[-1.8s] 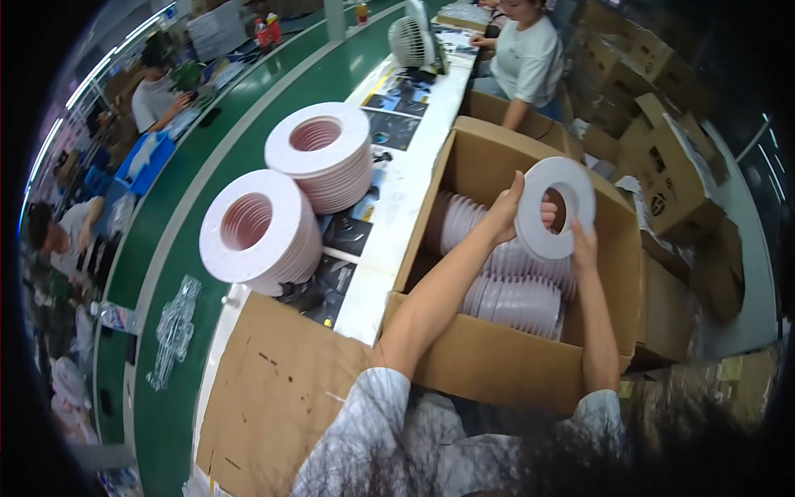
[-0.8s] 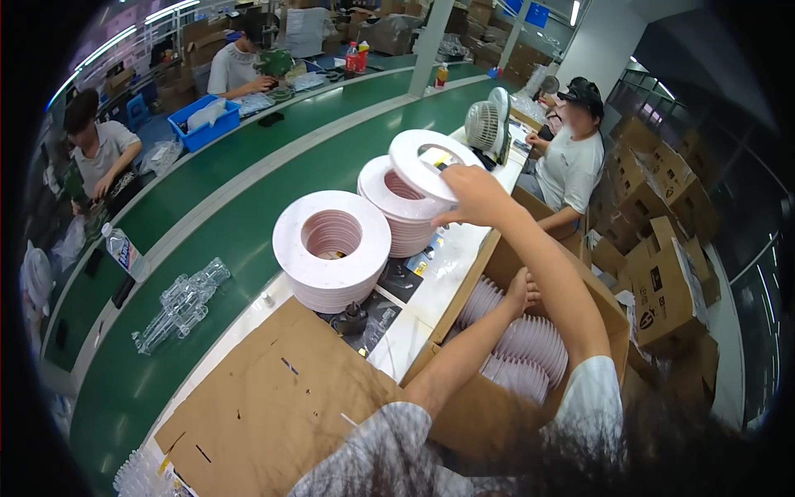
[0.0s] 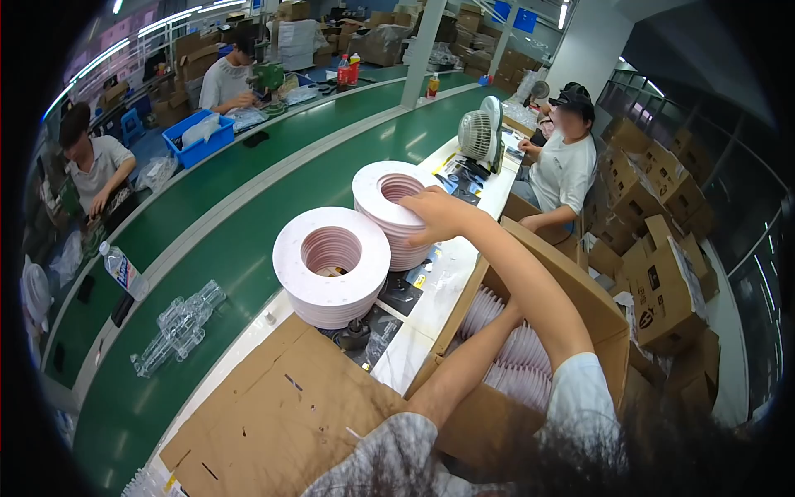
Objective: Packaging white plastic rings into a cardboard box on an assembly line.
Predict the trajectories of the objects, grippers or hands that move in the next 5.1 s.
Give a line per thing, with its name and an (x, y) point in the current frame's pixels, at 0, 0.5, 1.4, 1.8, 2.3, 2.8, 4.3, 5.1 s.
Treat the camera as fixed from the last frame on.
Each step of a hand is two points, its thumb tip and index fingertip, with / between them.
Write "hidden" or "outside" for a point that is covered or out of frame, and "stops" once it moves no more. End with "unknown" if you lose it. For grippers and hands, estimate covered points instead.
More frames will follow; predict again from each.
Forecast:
white plastic ring: (399, 191) (392, 189) (401, 188) (423, 191) (415, 189) stops
white plastic ring: hidden hidden hidden hidden hidden (553, 370) (630, 328) (544, 318)
white plastic ring: hidden hidden hidden hidden hidden hidden (536, 305) (519, 308)
left hand: (547, 289)/(547, 276) (534, 287)/(540, 286) (534, 278)/(541, 289) (542, 285)/(548, 297) (517, 329)/(513, 325) (506, 344)/(499, 340) (542, 309)/(526, 311) (521, 315)/(510, 311)
right hand: (412, 243)/(405, 208) (408, 242)/(402, 212) (396, 230)/(402, 209) (409, 232)/(414, 206) (569, 328)/(572, 326) (553, 356)/(547, 360) (616, 331)/(615, 334) (556, 333)/(559, 334)

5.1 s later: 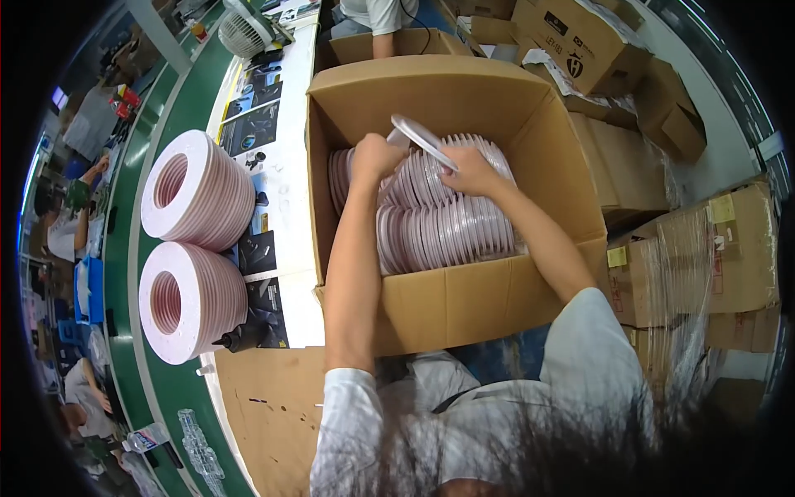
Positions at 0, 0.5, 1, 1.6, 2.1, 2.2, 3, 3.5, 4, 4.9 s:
white plastic ring: (426, 144) (428, 135) (431, 109) (421, 139) (462, 150) (436, 145) (440, 160) (496, 105) (482, 86) (414, 135)
white plastic ring: (394, 152) (395, 161) (382, 168) (381, 178) (352, 81) (406, 118) (405, 106) (401, 122) (394, 133) (416, 139)
left hand: (401, 158)/(388, 161) (404, 154)/(389, 164) (395, 154)/(381, 165) (397, 153)/(383, 165) (374, 111)/(366, 112) (392, 138)/(384, 132) (404, 137)/(396, 130) (405, 150)/(395, 149) (398, 152)/(389, 154) (392, 121)/(404, 129)
right hand: (453, 149)/(457, 148) (448, 143)/(457, 143) (449, 136)/(460, 134) (447, 150)/(450, 146) (452, 151)/(458, 150) (441, 158)/(446, 156) (432, 167)/(439, 164) (490, 121)/(492, 124) (474, 131)/(477, 128) (440, 152)/(457, 99)

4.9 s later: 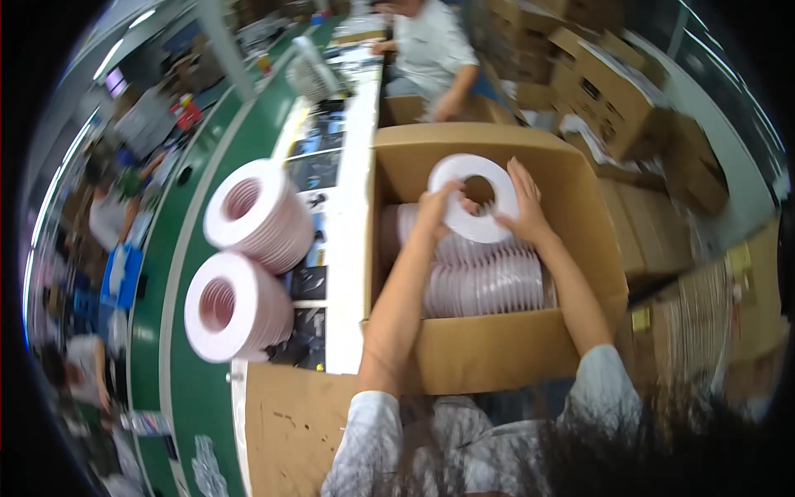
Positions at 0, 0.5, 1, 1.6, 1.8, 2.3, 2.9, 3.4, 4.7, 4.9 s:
white plastic ring: (473, 196) (321, 173) (215, 291) (221, 298) (219, 301) stops
white plastic ring: (473, 200) (327, 173) (218, 294) (224, 302) (222, 305) hidden hidden hidden hidden hidden
white plastic ring: hidden hidden hidden hidden hidden hidden (549, 236) (542, 211) (505, 179) (495, 187)
white plastic ring: hidden hidden hidden hidden hidden hidden hidden (537, 210) (449, 231) (452, 225)
left hand: (455, 180)/(463, 189) (422, 175)/(445, 163) (420, 172)/(443, 171) (429, 168)/(449, 172) (431, 170)/(451, 173) (466, 219)/(459, 211) (471, 257)/(466, 252) (512, 239)/(504, 219) (464, 219)/(452, 227) (465, 214)/(453, 222)
right hand: (493, 215)/(513, 167) (366, 225)/(357, 198) (274, 320)/(244, 292) (274, 330)/(253, 301) (275, 335)/(252, 305) (465, 159)/(459, 153) (538, 231)/(540, 234) (554, 190)/(543, 195) (518, 203)/(522, 203) (518, 198)/(521, 199)

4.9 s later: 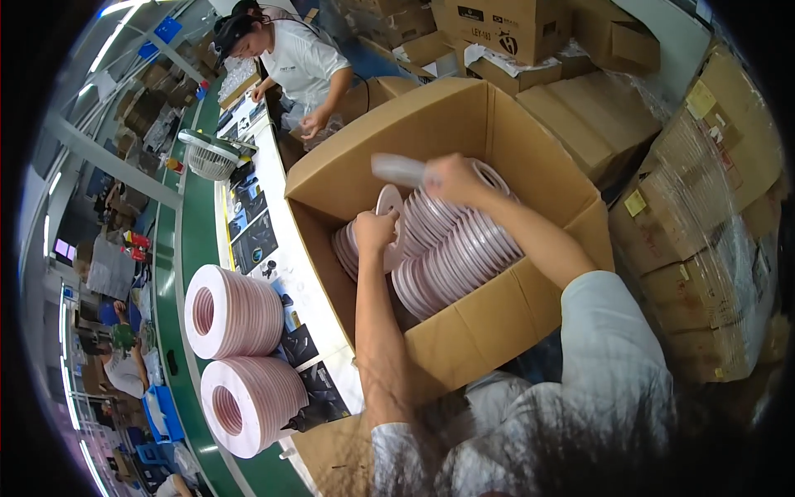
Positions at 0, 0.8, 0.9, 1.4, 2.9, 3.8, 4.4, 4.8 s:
white plastic ring: (404, 170) (424, 124) (400, 195) (395, 159) (438, 204) (401, 176) (244, 237) (210, 389)
white plastic ring: (389, 226) (384, 226) (384, 234) (380, 233) (392, 190) (402, 180) (246, 240) (211, 400)
left hand: (394, 210)/(389, 223) (387, 214)/(382, 227) (387, 216)/(383, 229) (385, 215)/(381, 226) (398, 214)/(384, 210) (369, 181)/(384, 177) (325, 195)/(335, 172) (315, 194)/(325, 178)
right hand: (431, 167)/(435, 166) (431, 169)/(437, 161) (429, 181)/(432, 175) (432, 174)/(434, 169) (430, 212)/(436, 208) (425, 170)/(443, 125) (304, 272)/(287, 237) (263, 404)/(232, 383)

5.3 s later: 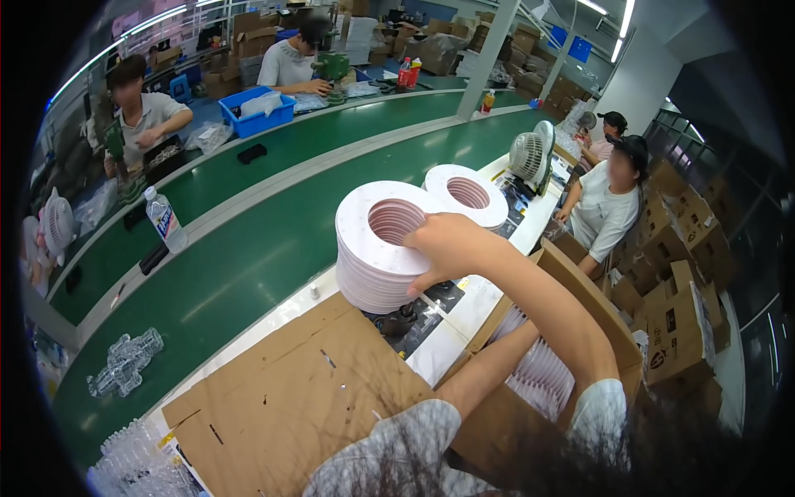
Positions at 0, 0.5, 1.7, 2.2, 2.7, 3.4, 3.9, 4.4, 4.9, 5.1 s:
white plastic ring: hidden hidden (587, 359) (575, 341) (572, 343) (569, 347) (630, 343) (613, 332) (613, 331) (625, 339)
white plastic ring: hidden hidden (585, 357) (573, 339) (570, 341) (568, 336) (537, 338) (543, 327) (545, 329) (538, 325)
left hand: (557, 278)/(562, 284) (555, 306)/(561, 312) (575, 371)/(578, 352) (577, 348)/(574, 346) (566, 350)/(571, 335) (566, 350)/(567, 329) (551, 330)/(544, 323) (549, 335)/(539, 324) (552, 332)/(543, 327) (543, 326)/(536, 318)
right hand: (418, 289)/(419, 252) (551, 258)/(555, 234) (603, 356)/(595, 354) (595, 346)/(588, 341) (586, 342)/(580, 340) (586, 344)/(583, 345) (618, 349)/(617, 351) (596, 350)/(597, 349) stops

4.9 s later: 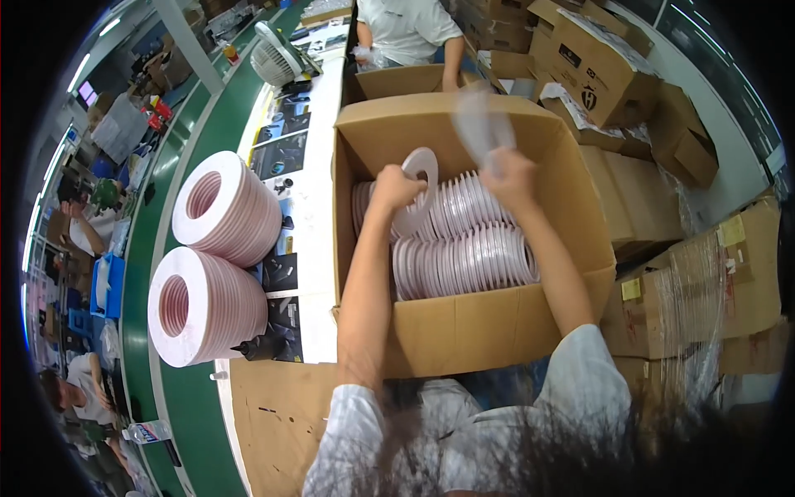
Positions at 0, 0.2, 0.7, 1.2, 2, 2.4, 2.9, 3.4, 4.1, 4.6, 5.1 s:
white plastic ring: (483, 129) (507, 123) (463, 130) (443, 146) (430, 174) (470, 154) (461, 200) (460, 205) (452, 207) stops
white plastic ring: (415, 190) (403, 194) (407, 185) (398, 184) (394, 209) (382, 158) (426, 169) (426, 151) (430, 162) (416, 149) (416, 146)
left hand: (423, 186)/(412, 189) (408, 191)/(397, 189) (413, 183)/(402, 192) (404, 181)/(386, 184) (403, 192)/(385, 195) (388, 160)/(370, 168) (418, 188)/(410, 181) (427, 180)/(415, 178) (423, 182)/(408, 178) (417, 173)/(402, 170) (418, 170)/(405, 171)
right hand: (487, 167)/(492, 159) (487, 162)/(490, 155) (472, 168)/(477, 161) (458, 177)/(461, 170) (451, 205)/(455, 200) (470, 171)/(475, 172) (451, 202)/(457, 200) (453, 204)/(463, 202) (445, 205)/(450, 205) (449, 202)/(455, 202) (447, 210)/(456, 213)

